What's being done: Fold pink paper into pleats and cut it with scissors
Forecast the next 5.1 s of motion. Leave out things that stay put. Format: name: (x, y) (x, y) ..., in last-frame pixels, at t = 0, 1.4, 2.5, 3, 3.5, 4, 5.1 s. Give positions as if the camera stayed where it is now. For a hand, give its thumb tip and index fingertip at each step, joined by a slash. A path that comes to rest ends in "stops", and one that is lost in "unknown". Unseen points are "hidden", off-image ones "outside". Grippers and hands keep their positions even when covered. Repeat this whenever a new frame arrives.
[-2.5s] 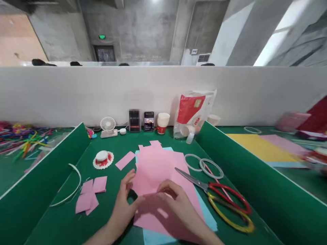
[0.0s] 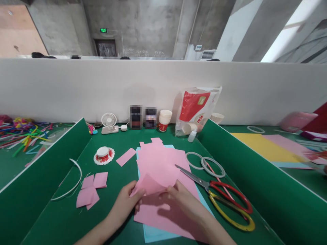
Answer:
small pink paper sheet: (152, 182) (164, 219) (160, 208) (158, 204) (158, 201) (157, 195) (157, 196)
left hand: (147, 186)/(141, 195) (146, 197)/(143, 198) (143, 187)/(146, 188) (143, 189)/(146, 189) (142, 186)/(142, 189) (137, 179)/(134, 180) (134, 174)/(131, 186)
right hand: (166, 181)/(158, 178) (159, 204)/(167, 206) (159, 191)/(155, 190) (159, 188)/(154, 188) (162, 184)/(156, 184) (162, 183)/(158, 184) (164, 183)/(159, 183)

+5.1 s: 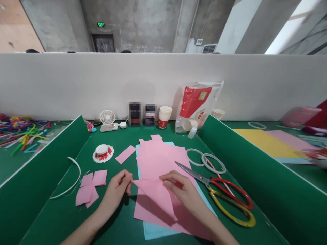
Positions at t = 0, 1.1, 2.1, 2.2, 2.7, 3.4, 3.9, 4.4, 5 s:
small pink paper sheet: (157, 194) (157, 202) (156, 200) (156, 201) (156, 201) (154, 203) (153, 203) stops
left hand: (133, 172)/(130, 184) (142, 187)/(146, 190) (139, 186)/(143, 193) (139, 187)/(143, 193) (140, 187)/(142, 193) (139, 197)/(146, 197) (145, 224)/(147, 197) (146, 223)/(143, 199) (144, 220)/(145, 199)
right hand: (163, 180)/(158, 181) (158, 185)/(153, 185) (160, 185)/(154, 189) (159, 185)/(154, 190) (159, 185)/(155, 190) (155, 190)/(152, 197) (153, 194)/(150, 196) stops

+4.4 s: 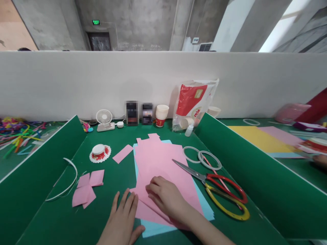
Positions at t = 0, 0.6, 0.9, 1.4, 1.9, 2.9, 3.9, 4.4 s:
left hand: (143, 221)/(140, 198) (141, 219)/(142, 198) (140, 216)/(142, 197) (140, 221)/(147, 204) (149, 232)/(153, 208) outside/(170, 224) (153, 243)/(146, 205) (142, 219)/(134, 194)

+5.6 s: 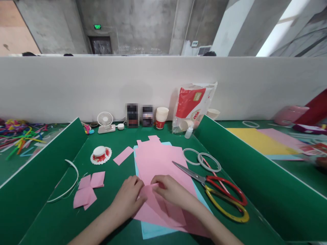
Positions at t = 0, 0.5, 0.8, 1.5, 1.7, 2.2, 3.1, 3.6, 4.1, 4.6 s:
small pink paper sheet: (159, 204) (158, 208) (158, 216) (157, 215) (157, 209) (158, 208) (135, 220) (128, 215) (135, 224) (144, 220)
left hand: (144, 193)/(145, 192) (139, 180)/(138, 175) (140, 178)/(140, 181) (147, 197)/(143, 199) (147, 197)/(144, 199) (147, 200)/(144, 201) (138, 195)/(141, 202) (133, 193)/(131, 199) (140, 196)/(140, 201) (138, 198)/(140, 200)
right hand: (157, 186)/(151, 189) (153, 187)/(149, 189) (149, 186)/(149, 193) (151, 178)/(153, 184) (153, 174)/(155, 178) (153, 181)/(157, 185) (151, 193)/(145, 198) (162, 193)/(159, 196) (146, 195)/(143, 199) (153, 193)/(148, 197)

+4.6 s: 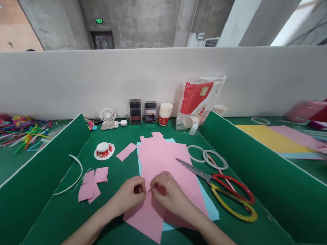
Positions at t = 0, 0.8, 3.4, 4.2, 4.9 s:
small pink paper sheet: (147, 215) (143, 213) (132, 203) (138, 212) (142, 217)
left hand: (141, 194)/(143, 196) (147, 190)/(149, 198) (136, 180)/(138, 175) (141, 187)/(143, 195) (143, 191)/(146, 197)
right hand: (156, 189)/(151, 193) (154, 190)/(150, 194) (154, 168)/(150, 166) (151, 187)/(147, 191) (151, 188)/(149, 196)

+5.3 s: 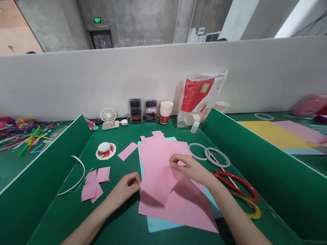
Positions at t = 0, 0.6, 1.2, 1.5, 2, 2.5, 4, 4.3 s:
small pink paper sheet: (159, 182) (144, 176) (145, 181) (145, 183) (143, 183) (146, 199) (144, 195) (144, 196)
left hand: (138, 184)/(137, 187) (142, 176)/(143, 178) (143, 176)/(145, 170) (140, 173)/(145, 170) (131, 164)/(140, 167) (146, 186)/(147, 182) (149, 187)/(152, 181) (148, 186)/(152, 185)
right hand: (171, 166)/(172, 170) (156, 173)/(155, 169) (153, 171)/(155, 170) (155, 173)/(154, 178) (163, 178)/(147, 174) (152, 190)/(155, 191) (147, 176)/(155, 185) (148, 176)/(153, 185)

